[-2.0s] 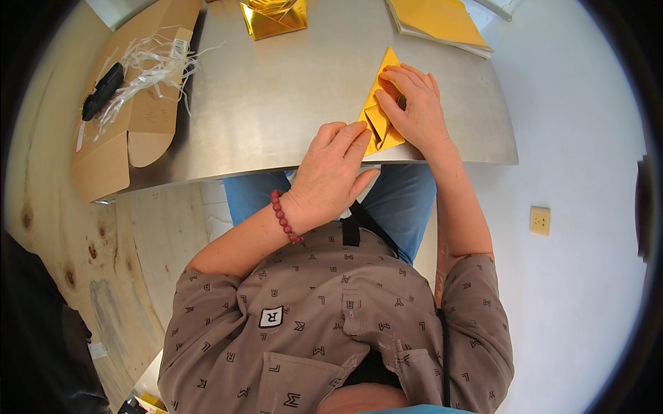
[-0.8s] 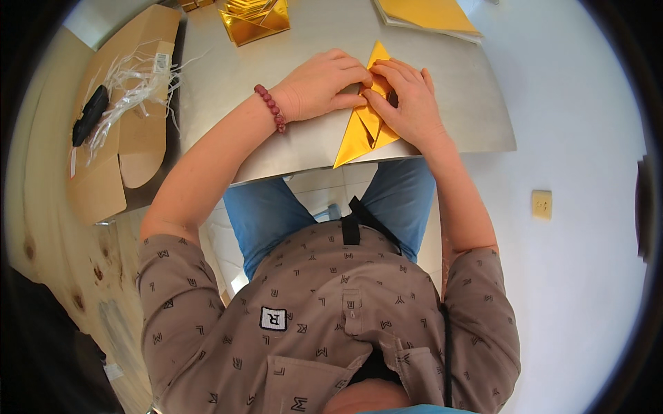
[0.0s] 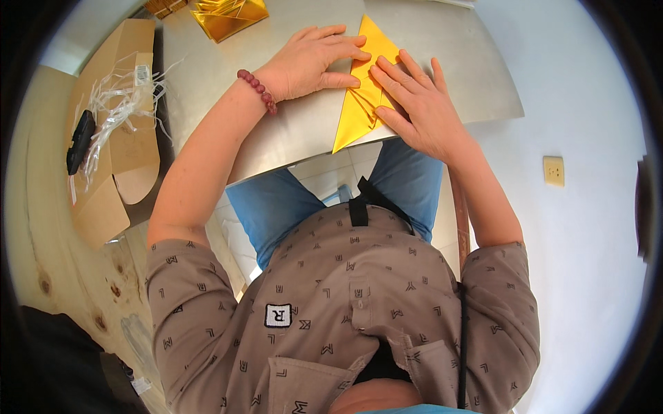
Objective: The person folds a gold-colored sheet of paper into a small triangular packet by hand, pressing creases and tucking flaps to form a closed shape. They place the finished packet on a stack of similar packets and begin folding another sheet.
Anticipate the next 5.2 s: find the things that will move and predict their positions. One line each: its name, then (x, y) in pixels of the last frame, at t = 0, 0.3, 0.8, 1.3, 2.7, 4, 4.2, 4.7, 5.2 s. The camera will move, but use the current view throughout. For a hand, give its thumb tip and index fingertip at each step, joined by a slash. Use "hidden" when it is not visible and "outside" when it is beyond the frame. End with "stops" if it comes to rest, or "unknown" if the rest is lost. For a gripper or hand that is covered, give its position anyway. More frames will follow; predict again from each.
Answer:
left hand: (350, 82)/(361, 54) (349, 79)/(360, 53) (354, 101)/(356, 67) (358, 116)/(356, 71) (359, 103)/(354, 66) (360, 109)/(367, 107) stops
right hand: (379, 108)/(375, 68) (389, 133)/(370, 106) (392, 150)/(382, 127) (389, 142)/(388, 123) (391, 147)/(394, 149) (396, 131)/(390, 119) (394, 129)/(390, 118) (394, 128)/(389, 115) (399, 122)/(392, 110)

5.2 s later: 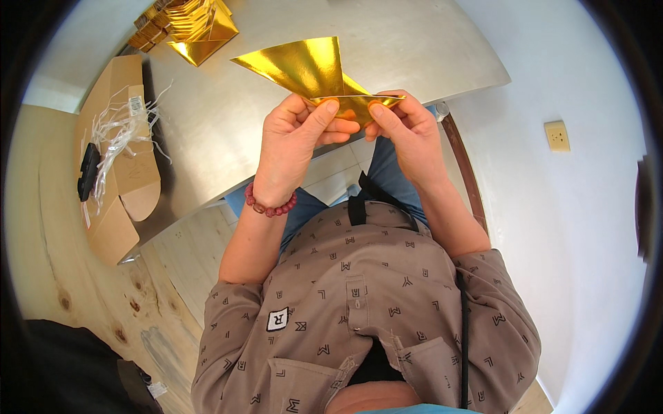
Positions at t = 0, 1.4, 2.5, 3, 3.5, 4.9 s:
left hand: (327, 100)/(336, 101) (332, 100)/(340, 100) (332, 100)/(340, 97) (333, 95)/(340, 100) (333, 87)/(340, 96) (328, 88)/(330, 102)
right hand: (374, 109)/(367, 98) (389, 97)/(380, 101) (380, 105)/(379, 106) (377, 103)/(376, 108) (379, 104)/(373, 107) (366, 118)/(363, 110)

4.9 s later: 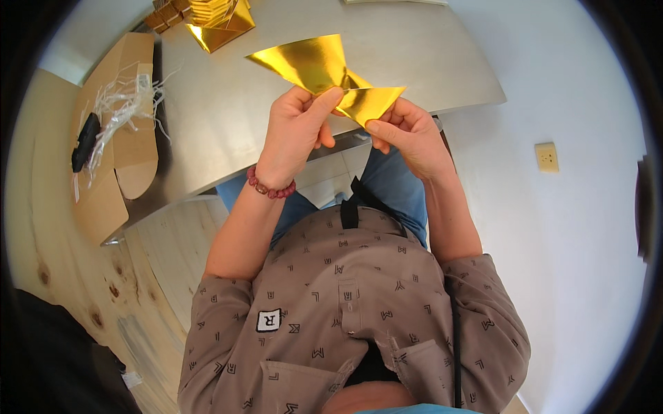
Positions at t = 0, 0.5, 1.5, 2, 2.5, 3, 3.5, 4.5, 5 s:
partly folded gold foil paper: (334, 79) (332, 85) (343, 76) (349, 76) (352, 131) (342, 125) (338, 136) (341, 136) (339, 131)
left hand: (337, 89)/(336, 103) (338, 99)/(334, 112) (323, 83)/(332, 93) (332, 92)/(339, 98) (332, 124)/(333, 104) (314, 124)/(310, 118) (323, 129)/(313, 134) (317, 125)/(319, 127) (312, 107)/(315, 116)
right hand: (369, 121)/(367, 114) (396, 102)/(390, 107) (373, 117)/(383, 120) (357, 119)/(366, 118) (399, 104)/(396, 81) (371, 113)/(361, 101) (344, 123)/(338, 116) (348, 123)/(347, 118) (333, 112)/(333, 108)

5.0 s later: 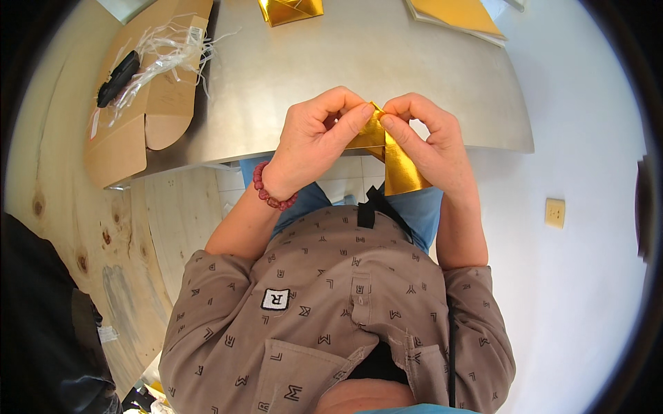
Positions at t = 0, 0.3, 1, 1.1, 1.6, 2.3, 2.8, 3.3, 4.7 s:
partly folded gold foil paper: (385, 141) (386, 128) (404, 75) (402, 70) (380, 57) (369, 28) (372, 79) (375, 76) (353, 67)
left hand: (368, 112)/(366, 120) (364, 108)/(355, 117) (303, 51)/(321, 79) (312, 42)/(330, 66) (346, 25)/(347, 25) (356, 22)/(364, 46) (359, 54)/(361, 78) (366, 58)/(370, 65) (354, 70)/(359, 78)
right hand: (386, 121)/(385, 118) (386, 108)/(387, 104) (405, 39)/(400, 48) (401, 35)/(397, 43) (372, 38)/(374, 39) (370, 30)/(375, 28) (384, 46)/(371, 52) (377, 62)/(376, 71) (385, 92)/(374, 70)

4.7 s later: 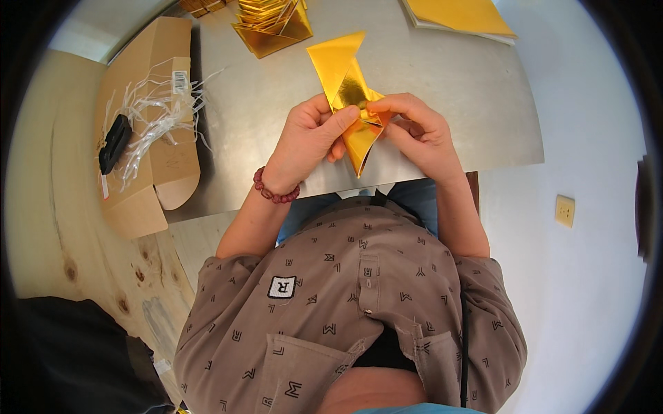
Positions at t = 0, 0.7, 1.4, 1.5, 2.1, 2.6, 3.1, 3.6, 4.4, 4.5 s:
left hand: (353, 108)/(359, 111) (349, 130)/(348, 117) (353, 125)/(345, 127) (353, 126)/(341, 126) (351, 119)/(355, 112) (344, 107)/(358, 109) (344, 111)/(355, 110) (339, 106)/(355, 108) stops
right hand: (387, 125)/(374, 103) (389, 122)/(379, 108) (386, 120)/(381, 117) (386, 121)/(380, 116) (381, 113)/(378, 99) (380, 111)/(379, 103) (379, 109)/(381, 105) (379, 106)/(382, 105) (384, 102)/(385, 106) (385, 102)/(385, 107)

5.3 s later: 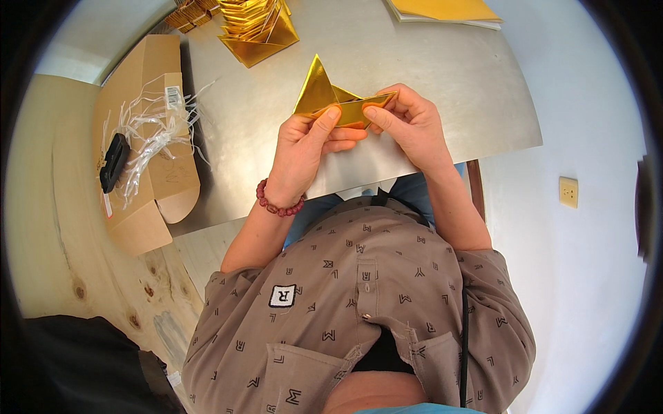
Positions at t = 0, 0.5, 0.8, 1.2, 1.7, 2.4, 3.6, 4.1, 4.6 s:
partly folded gold foil paper: (336, 101) (335, 102) (336, 103) (333, 103) (335, 105) (337, 104) (350, 97) stops
right hand: (366, 110)/(367, 105) (368, 107)/(373, 111) (374, 103)/(373, 106) (380, 99)/(373, 99) (386, 99)/(382, 106) (372, 109)/(372, 113) (370, 112)/(365, 108) (373, 114)/(367, 110) (373, 121)/(367, 111)

